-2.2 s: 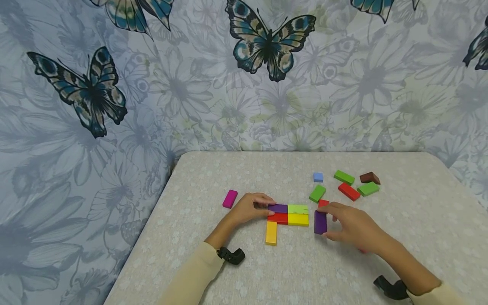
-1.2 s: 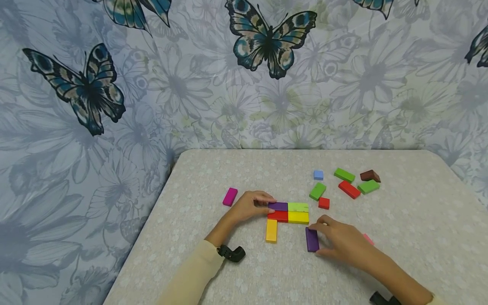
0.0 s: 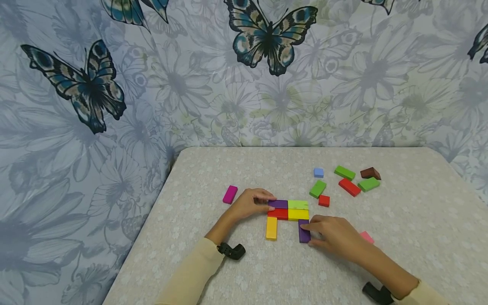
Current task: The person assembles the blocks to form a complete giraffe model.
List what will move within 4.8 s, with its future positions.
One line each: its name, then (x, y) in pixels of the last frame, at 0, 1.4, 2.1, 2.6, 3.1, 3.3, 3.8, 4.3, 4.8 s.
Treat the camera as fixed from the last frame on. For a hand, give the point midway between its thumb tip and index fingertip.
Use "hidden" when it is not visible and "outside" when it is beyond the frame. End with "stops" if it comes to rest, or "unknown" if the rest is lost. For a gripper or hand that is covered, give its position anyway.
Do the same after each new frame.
small pink square block: (368, 238) hidden (365, 242) (354, 235) (330, 230) (320, 232) (294, 241) (280, 247) (279, 249)
right hand: (299, 237) (334, 226) (357, 245) (348, 238) (326, 235) (315, 237) (289, 246) (273, 250) (275, 254)

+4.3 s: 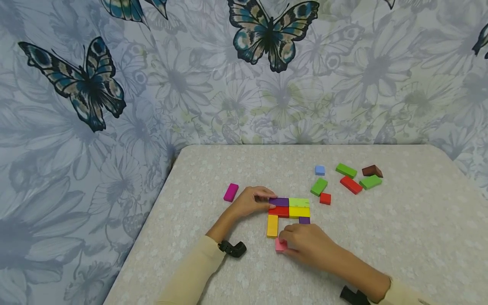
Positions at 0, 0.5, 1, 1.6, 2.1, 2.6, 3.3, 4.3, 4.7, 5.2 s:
small pink square block: (281, 246) (281, 247) (276, 246) (272, 242) stops
small red square block: (326, 199) (326, 199) (326, 199) (326, 199) (326, 199) (326, 199) (325, 196) (319, 217) (319, 231) (313, 247)
right hand: (274, 248) (276, 253) (270, 249) (267, 247) (279, 228) (310, 196) (321, 198) (316, 220) (315, 236) (309, 251)

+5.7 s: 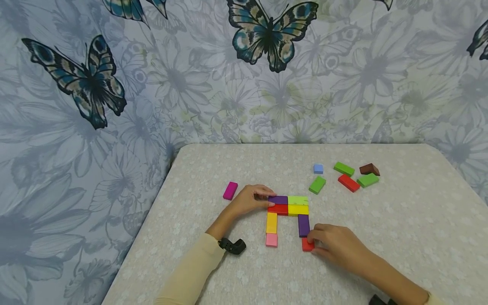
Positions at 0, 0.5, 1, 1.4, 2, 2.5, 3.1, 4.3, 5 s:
green rectangular block: (317, 185) (317, 185) (317, 185) (317, 185) (318, 186) (316, 193) (316, 197) stops
red rectangular block: (348, 183) (348, 183) (348, 183) (348, 183) (348, 183) (348, 183) (348, 183) (348, 183) (337, 183)
right hand: (304, 250) (302, 249) (312, 200) (312, 185) (313, 190) (312, 196) (311, 202) (339, 184) (330, 183)

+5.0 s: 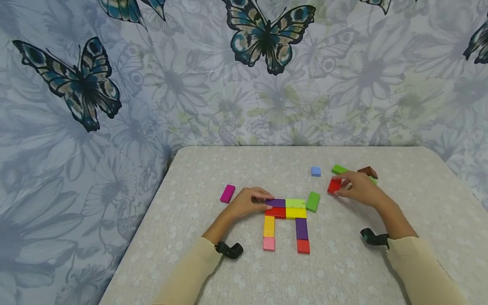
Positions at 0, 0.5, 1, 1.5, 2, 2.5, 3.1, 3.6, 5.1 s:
red rectangular block: (334, 186) (321, 185) stops
green rectangular block: (374, 180) (374, 180) (374, 180) (374, 180) (374, 180) (374, 180) (366, 181) (360, 175) (323, 173)
right hand: (328, 187) (314, 185) (312, 184) (311, 186) (337, 171) (358, 179) (359, 183) (351, 177) (315, 174)

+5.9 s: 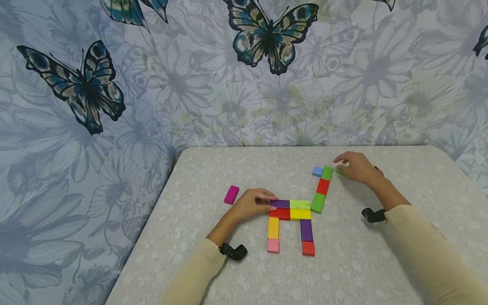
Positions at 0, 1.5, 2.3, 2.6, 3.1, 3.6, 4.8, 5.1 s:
green rectangular block: (341, 168) (344, 172) (334, 161) stops
small light blue square block: (317, 171) (317, 171) (317, 171) (317, 171) (317, 171) (317, 171) (327, 154) (332, 152)
right hand: (330, 165) (336, 171) (326, 160) (326, 160) (325, 162) (324, 161) (319, 154) (326, 151)

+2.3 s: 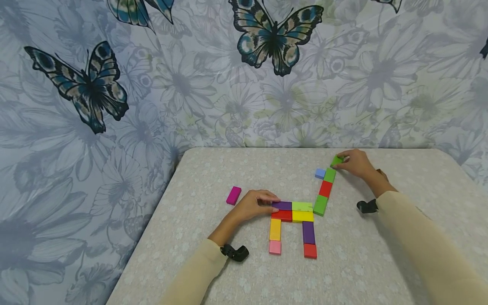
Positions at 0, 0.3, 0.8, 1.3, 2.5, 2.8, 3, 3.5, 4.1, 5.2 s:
small light blue square block: (320, 174) (320, 174) (320, 174) (320, 174) (330, 155) (335, 153) stops
right hand: (329, 161) (329, 161) (328, 163) (327, 162) (322, 155) (329, 152) (330, 152) (332, 155) (333, 153) (353, 161)

